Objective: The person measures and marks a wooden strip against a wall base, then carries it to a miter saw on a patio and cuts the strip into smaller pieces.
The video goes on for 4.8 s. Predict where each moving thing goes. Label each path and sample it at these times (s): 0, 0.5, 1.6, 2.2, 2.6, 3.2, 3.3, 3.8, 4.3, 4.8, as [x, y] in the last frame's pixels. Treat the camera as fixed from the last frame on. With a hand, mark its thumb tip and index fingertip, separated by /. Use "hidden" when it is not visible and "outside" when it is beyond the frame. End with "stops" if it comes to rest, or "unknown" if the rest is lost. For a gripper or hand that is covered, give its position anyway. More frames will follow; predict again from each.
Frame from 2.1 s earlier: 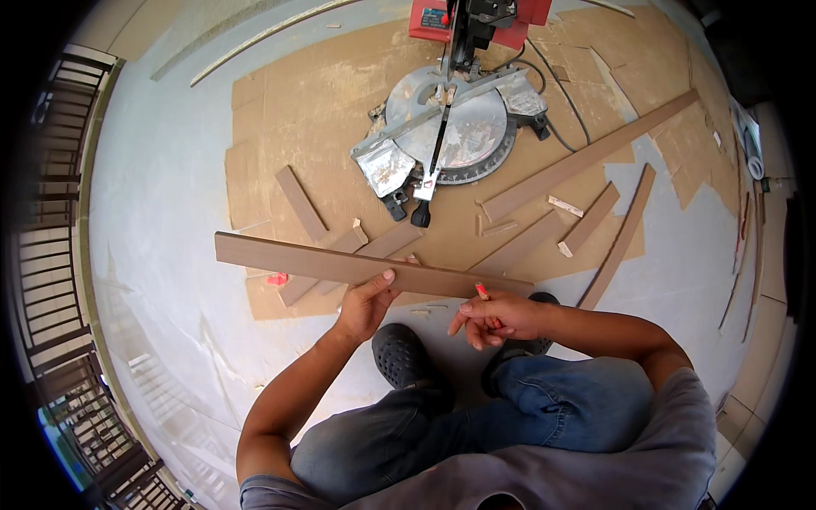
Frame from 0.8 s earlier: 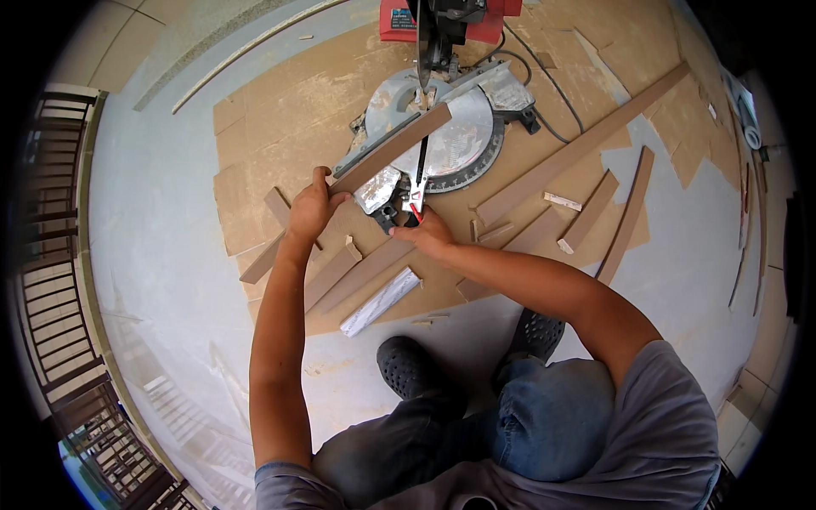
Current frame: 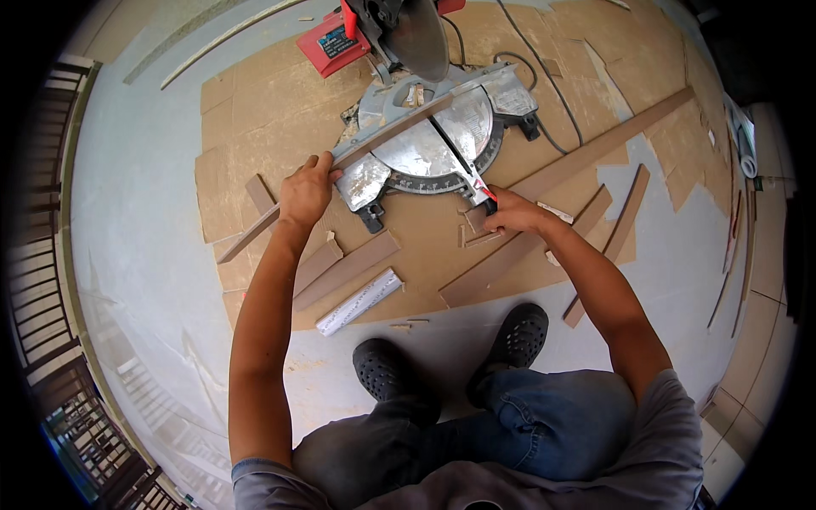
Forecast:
long brown wooden strip: [337, 164] [344, 154] [374, 141] [309, 184] [307, 184] [302, 188] [301, 190] [302, 187] [304, 187] [308, 186]
red and silver miter saw: [427, 108] [427, 108] [432, 110] [436, 113] [437, 116] [441, 118] [440, 117] [435, 118] [439, 120] [469, 114]
left hand: [339, 170]/[326, 166] [337, 168]/[329, 147] [369, 146]/[371, 113] [371, 147]/[368, 118] [370, 146]/[363, 131] [369, 146]/[363, 130] [368, 146]/[362, 131] [368, 147]/[361, 133] [371, 147]/[364, 132] [391, 140]/[384, 125]
right hand: [489, 225]/[479, 207] [473, 229]/[469, 212] outside outside outside outside outside outside [520, 4]/outside [551, 5]/outside

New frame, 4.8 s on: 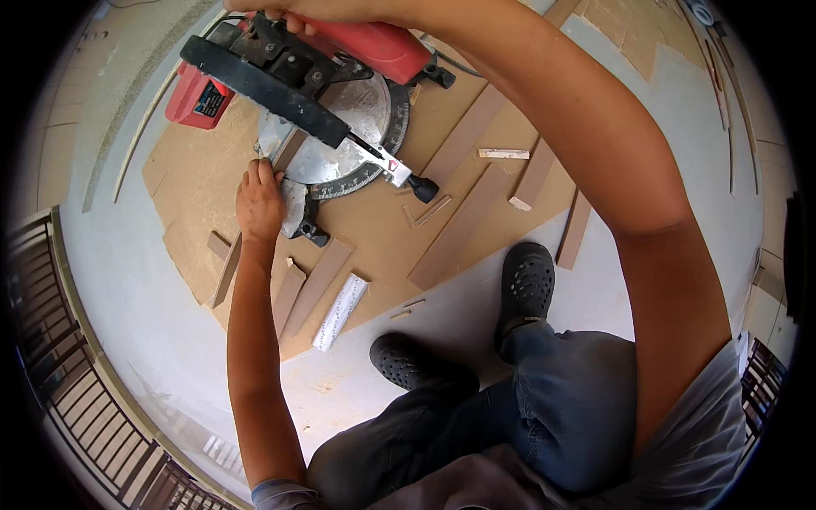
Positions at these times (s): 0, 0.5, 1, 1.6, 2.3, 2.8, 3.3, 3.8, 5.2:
long brown wooden strip: [235, 255] hidden hidden hidden [238, 235] [320, 313] [373, 359] outside [456, 231]
red and silver miter saw: [325, 112] [323, 141] [326, 142] [328, 140] [266, 130] [276, 138] [289, 137] [292, 116] [282, 135]
left hand: [282, 173]/[269, 164] [254, 197]/[240, 188] [255, 197]/[239, 186] [256, 196]/[238, 181] [229, 279]/[215, 269] [312, 379]/[315, 383] [406, 438]/[408, 434] outside/[329, 501] [474, 243]/[484, 242]
right hand: outside [201, 50]/[197, 26] [198, 50]/[189, 17] [207, 49]/[199, 18] [163, 18]/[176, 10] outside [128, 16]/[143, 11] [143, 18]/[153, 12] [155, 5]/outside

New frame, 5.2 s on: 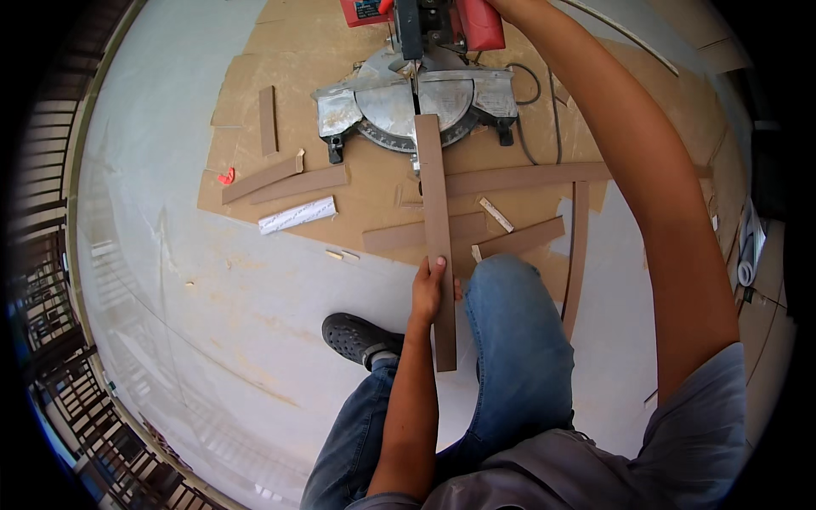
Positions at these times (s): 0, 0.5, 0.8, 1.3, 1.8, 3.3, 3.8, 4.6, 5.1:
long brown wooden strip: [437, 240] [434, 240] [435, 255] [424, 277] [421, 291] [441, 243] stops
red and silver miter saw: [416, 79] [417, 99] [418, 110] [417, 80] [408, 72] [405, 79] [406, 77] [410, 81] [412, 84]
left hand: [441, 257]/[447, 264] [439, 256]/[444, 263] [440, 270]/[445, 276] [431, 292]/[436, 293] [430, 311]/[437, 313] [443, 262]/[454, 270] stops

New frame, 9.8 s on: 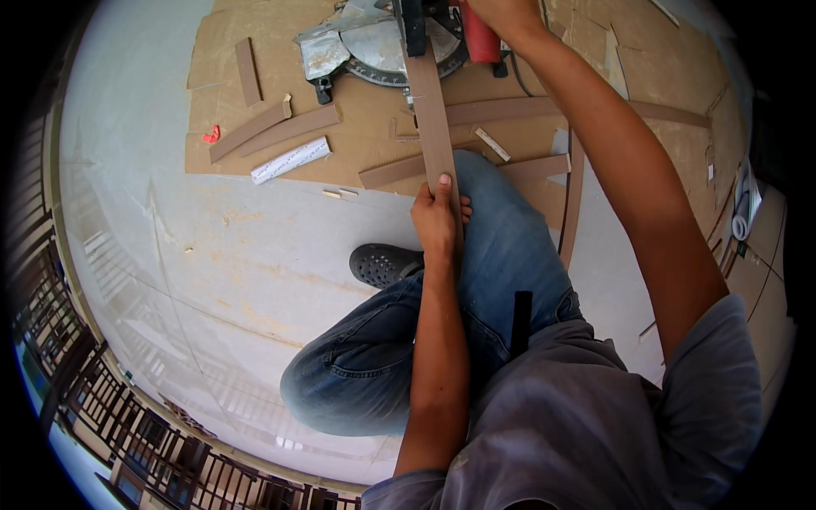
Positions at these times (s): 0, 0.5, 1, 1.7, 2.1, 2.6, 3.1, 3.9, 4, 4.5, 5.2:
red and silver miter saw: [402, 33] [401, 33] [402, 35] [400, 37] [401, 35] [402, 26] [400, 20] stops
left hand: [443, 173]/[454, 186] [442, 172]/[453, 184] [442, 172]/[454, 184] [443, 167]/[453, 180] [442, 165]/[452, 179] [441, 168]/[451, 181] [439, 185]/[443, 188] [433, 190]/[441, 199] stops

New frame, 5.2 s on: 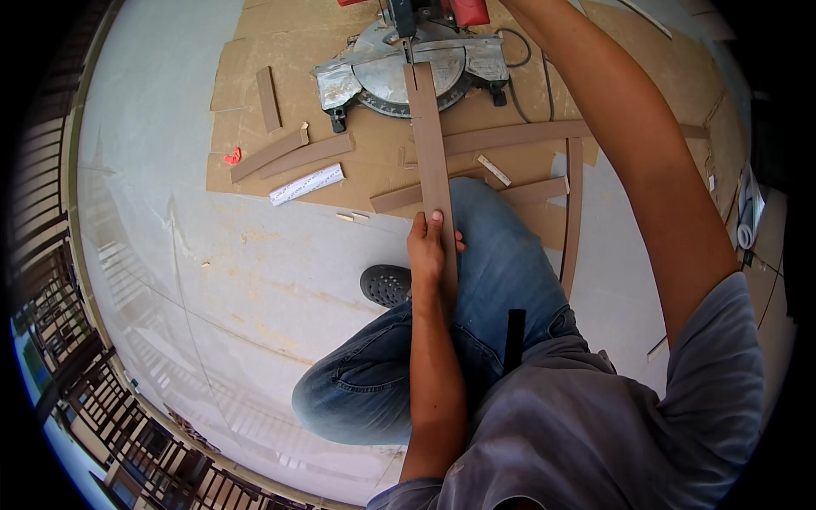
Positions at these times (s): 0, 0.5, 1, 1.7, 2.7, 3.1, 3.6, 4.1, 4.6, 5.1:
long brown wooden strip: [433, 186] [434, 183] [434, 181] [435, 178] [436, 175] [437, 173] [436, 171] stops
left hand: [437, 209]/[445, 219] [438, 209]/[445, 218] [438, 208]/[444, 217] [438, 205]/[445, 216] [439, 202]/[448, 213] [439, 200]/[449, 212] [439, 198]/[447, 208] [439, 197]/[446, 205] [440, 194]/[446, 204] [439, 190]/[446, 203]

